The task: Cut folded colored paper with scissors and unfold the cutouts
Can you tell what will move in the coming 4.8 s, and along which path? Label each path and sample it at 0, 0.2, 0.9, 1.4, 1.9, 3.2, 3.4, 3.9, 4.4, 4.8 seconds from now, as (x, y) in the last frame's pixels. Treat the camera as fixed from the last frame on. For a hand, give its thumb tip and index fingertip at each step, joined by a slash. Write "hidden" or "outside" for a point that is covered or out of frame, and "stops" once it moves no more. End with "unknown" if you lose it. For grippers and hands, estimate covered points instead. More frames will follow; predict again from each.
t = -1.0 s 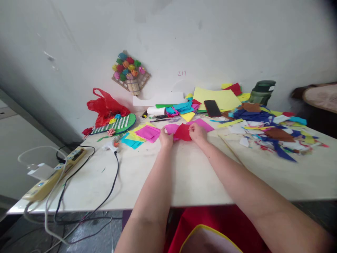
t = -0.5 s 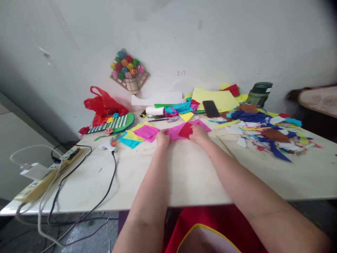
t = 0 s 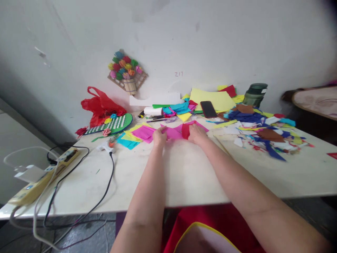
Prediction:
red paper sheet: (186, 131) (193, 130) (181, 126) (174, 134) (179, 135) (171, 132) stops
left hand: (165, 133)/(166, 127) (165, 135)/(166, 127) (165, 137)/(165, 129) (162, 125)/(168, 132) (169, 129)/(167, 135) (163, 133)/(164, 135) stops
right hand: (190, 137)/(190, 129) (197, 132)/(199, 126) (185, 129)/(179, 123) (180, 131)/(175, 125) (185, 131)/(182, 125) (193, 131)/(194, 130) (198, 130)/(197, 129) (198, 133)/(199, 129) (200, 127)/(200, 124) (191, 134)/(193, 131)

